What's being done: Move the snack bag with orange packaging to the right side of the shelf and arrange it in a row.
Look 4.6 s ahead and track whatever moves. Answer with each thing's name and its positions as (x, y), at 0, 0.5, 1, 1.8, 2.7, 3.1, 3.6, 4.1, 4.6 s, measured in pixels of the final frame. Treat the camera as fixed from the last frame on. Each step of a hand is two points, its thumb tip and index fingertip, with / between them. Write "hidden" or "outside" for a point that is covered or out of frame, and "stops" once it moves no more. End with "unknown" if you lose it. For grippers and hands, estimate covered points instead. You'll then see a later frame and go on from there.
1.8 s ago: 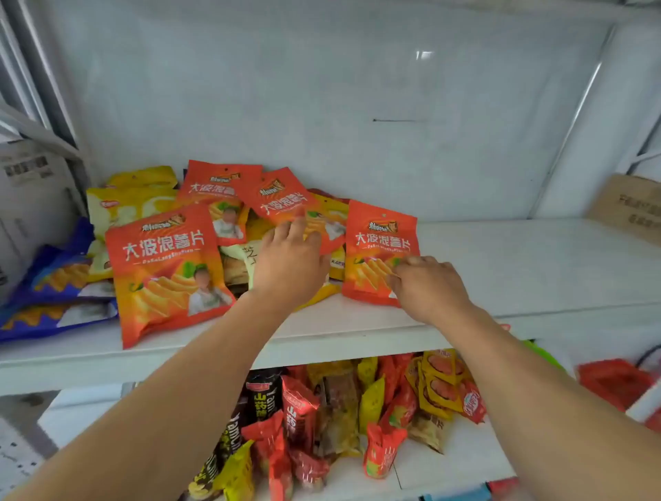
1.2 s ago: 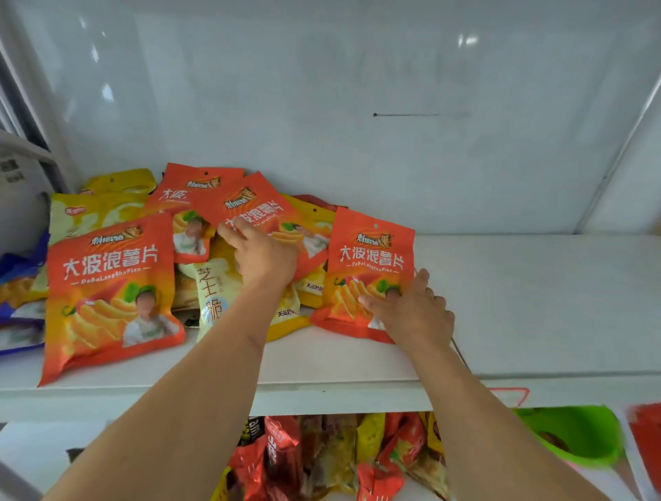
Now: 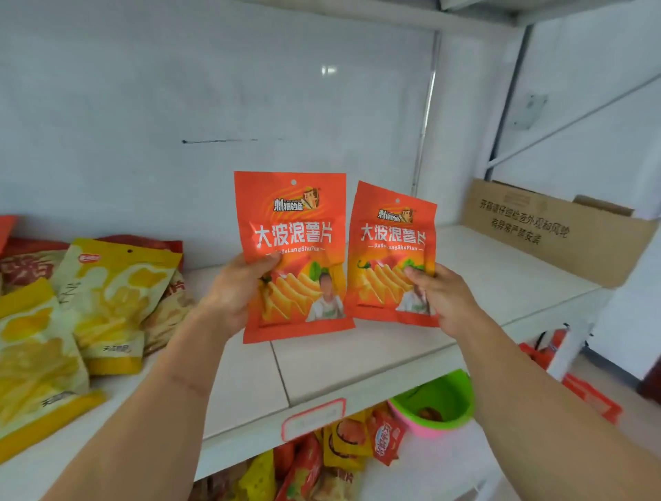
orange chip bag: (393, 255) (476, 228) (467, 211) (447, 188) (435, 195) stops
orange chip bag: (294, 256) (417, 237) (437, 223) (458, 229) (469, 230) (473, 236) stops
orange chip bag: (5, 229) (5, 229) (5, 229) (5, 229) (5, 229) (5, 229) (5, 229) (5, 229) outside
left hand: (282, 258)/(287, 254) (399, 234)/(397, 235) (421, 217)/(418, 222) (440, 223)/(435, 229) (418, 227)/(404, 228) (335, 279)/(335, 281) (168, 324)/(154, 326) outside outside
right hand: (398, 270)/(400, 268) (485, 240)/(485, 236) (478, 221)/(483, 227) (468, 201)/(455, 217) (444, 220)/(441, 215) (369, 256)/(358, 255) (221, 297)/(213, 299) outside outside

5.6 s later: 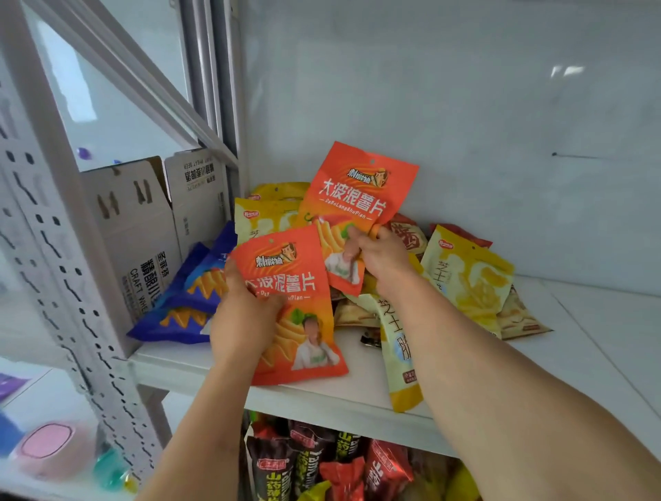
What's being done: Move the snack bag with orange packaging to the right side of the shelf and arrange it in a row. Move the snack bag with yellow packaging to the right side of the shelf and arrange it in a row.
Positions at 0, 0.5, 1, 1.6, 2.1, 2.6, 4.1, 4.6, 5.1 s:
orange chip bag: (354, 212) (446, 221) outside outside outside outside outside stops
orange chip bag: (289, 306) (381, 303) outside outside outside outside outside stops
yellow snack bag: (398, 346) (398, 346) (398, 346) (398, 346) (398, 346) (398, 346) (398, 346) (398, 346) (406, 320)
left hand: (283, 289)/(227, 254) (378, 292)/(354, 267) outside/(660, 368) outside outside outside outside (635, 362)/(600, 349) (470, 307)/(396, 305)
right hand: (349, 228)/(350, 242) (460, 232)/(460, 254) outside outside outside outside outside outside/(633, 337) (498, 289)/(491, 304)

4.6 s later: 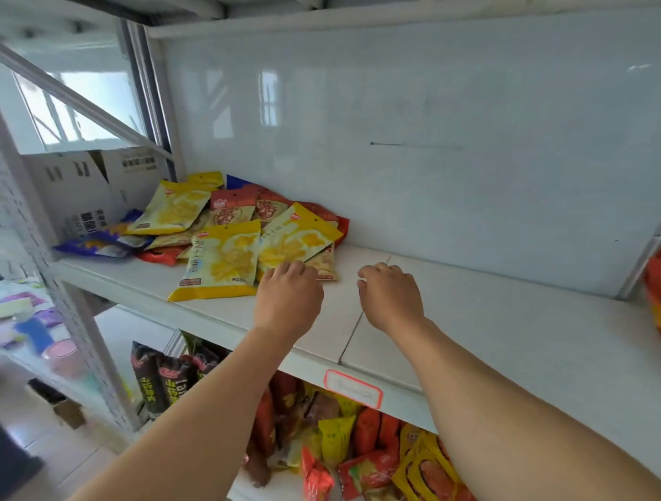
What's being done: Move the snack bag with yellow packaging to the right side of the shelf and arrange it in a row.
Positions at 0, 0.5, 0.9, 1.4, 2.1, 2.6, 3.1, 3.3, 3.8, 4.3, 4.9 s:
yellow snack bag: (296, 238) (296, 243) (294, 245) (335, 246) (536, 271) (608, 282) (609, 303) (617, 301) (580, 253) stops
yellow snack bag: (220, 260) (225, 258) (226, 262) (271, 268) (456, 291) (536, 304) (550, 307) (561, 309) (573, 319) (573, 314) (577, 303)
left hand: (316, 281)/(310, 276) (248, 247)/(198, 241) (234, 256)/(188, 251) (262, 263)/(248, 259) (447, 291)/(444, 284) (539, 302)/(532, 294) (556, 301)/(547, 294) (571, 303)/(558, 295) (590, 308)/(576, 303) (593, 300)/(560, 285) (442, 280)/(430, 273)
right hand: (363, 278)/(362, 278) (289, 241)/(308, 259) (276, 242)/(291, 252) (315, 254)/(325, 258) (521, 283)/(523, 287) (609, 291)/(611, 290) (644, 277)/(616, 297) (645, 269)/(618, 295) (610, 286)/(621, 289) (609, 277)/(646, 278) (479, 277)/(474, 279)

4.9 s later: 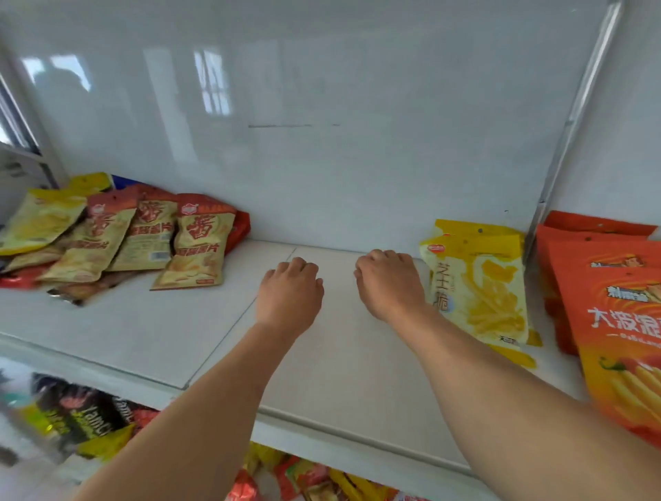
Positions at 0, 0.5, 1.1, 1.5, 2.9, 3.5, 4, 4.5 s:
yellow snack bag: (89, 183) (89, 183) (89, 183) (89, 183) (89, 173) (139, 193) (218, 251) (326, 309)
yellow snack bag: (41, 219) (41, 219) (41, 219) (47, 220) (41, 210) (35, 216) (97, 275) (174, 319)
left hand: (317, 275)/(312, 268) (146, 276)/(150, 274) (56, 238)/(62, 238) (47, 212)/(9, 207) (32, 205)/(45, 199) (18, 215)/(64, 206) (100, 270)/(116, 238) (179, 318)/(188, 305)
right hand: (359, 267)/(360, 268) (206, 271)/(208, 273) (95, 219)/(104, 220) (69, 193)/(80, 195) (50, 170)/(75, 190) (78, 173)/(131, 197) (178, 234)/(194, 251) (287, 288)/(304, 311)

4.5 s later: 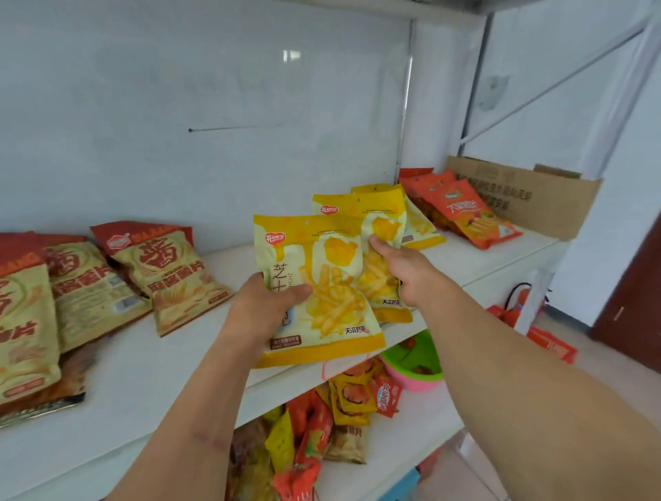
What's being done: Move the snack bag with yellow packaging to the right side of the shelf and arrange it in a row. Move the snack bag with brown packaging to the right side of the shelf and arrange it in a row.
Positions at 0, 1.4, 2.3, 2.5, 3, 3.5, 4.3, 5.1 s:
yellow snack bag: (372, 248) (417, 212) (384, 203) stops
yellow snack bag: (315, 289) (426, 248) (416, 239) (416, 238) (415, 238) (417, 227) stops
brown chip bag with red top: (21, 320) (21, 320) (21, 320) (21, 320) (21, 320) (21, 320) (21, 320) outside
left hand: (313, 289)/(302, 283) (428, 241)/(412, 244) (426, 231)/(408, 236) (426, 229)/(405, 232) (388, 227)/(366, 231) (276, 272)/(260, 272) (115, 292)/(76, 284) (17, 332)/outside
right hand: (368, 234)/(373, 249) (441, 195)/(431, 214) (413, 206)/(411, 209) (412, 205)/(413, 204) (401, 200)/(398, 192) (298, 256)/(292, 255) (167, 272)/(189, 248) (165, 271)/(180, 265)

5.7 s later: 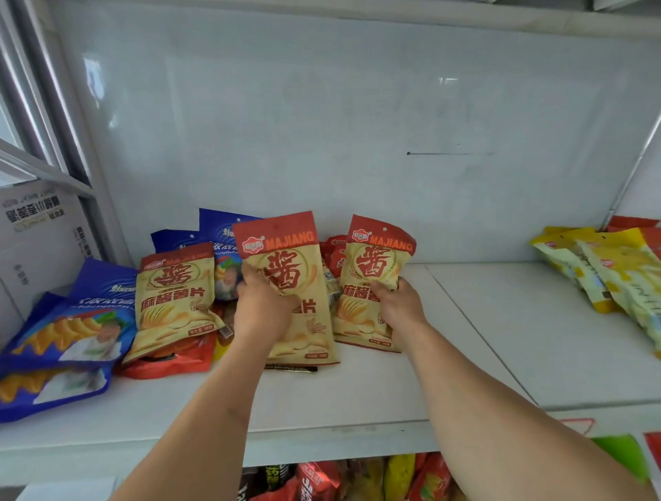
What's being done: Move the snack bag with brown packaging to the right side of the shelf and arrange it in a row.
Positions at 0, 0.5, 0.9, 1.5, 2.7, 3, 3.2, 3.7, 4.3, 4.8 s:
brown chip bag with red top: (372, 283) (446, 273) (513, 265) (525, 255) (503, 223) stops
brown chip bag with red top: (289, 290) (376, 313) (458, 305) (506, 306) (507, 292) (514, 290) (512, 291) (518, 277) stops
brown chip bag with red top: (328, 279) (328, 279) (328, 279) (328, 279) (328, 279) (328, 279) (328, 279) (328, 279) (296, 273) (266, 292)
left hand: (296, 297)/(245, 264) (377, 302)/(367, 289) (471, 294)/(463, 294) (514, 282)/(513, 288) (535, 282)/(499, 272) (524, 275)/(482, 269) (484, 280)/(458, 278) (369, 316)/(354, 312) (275, 280)/(261, 275) (195, 295)/(150, 280)
right hand: (372, 278)/(374, 278) (449, 265)/(444, 270) (519, 257)/(513, 263) (542, 246)/(530, 255) (512, 255)/(510, 259) (519, 246)/(533, 242) (513, 251)/(531, 233) (388, 298)/(390, 300) (301, 268)/(323, 261) (270, 274)/(280, 275)

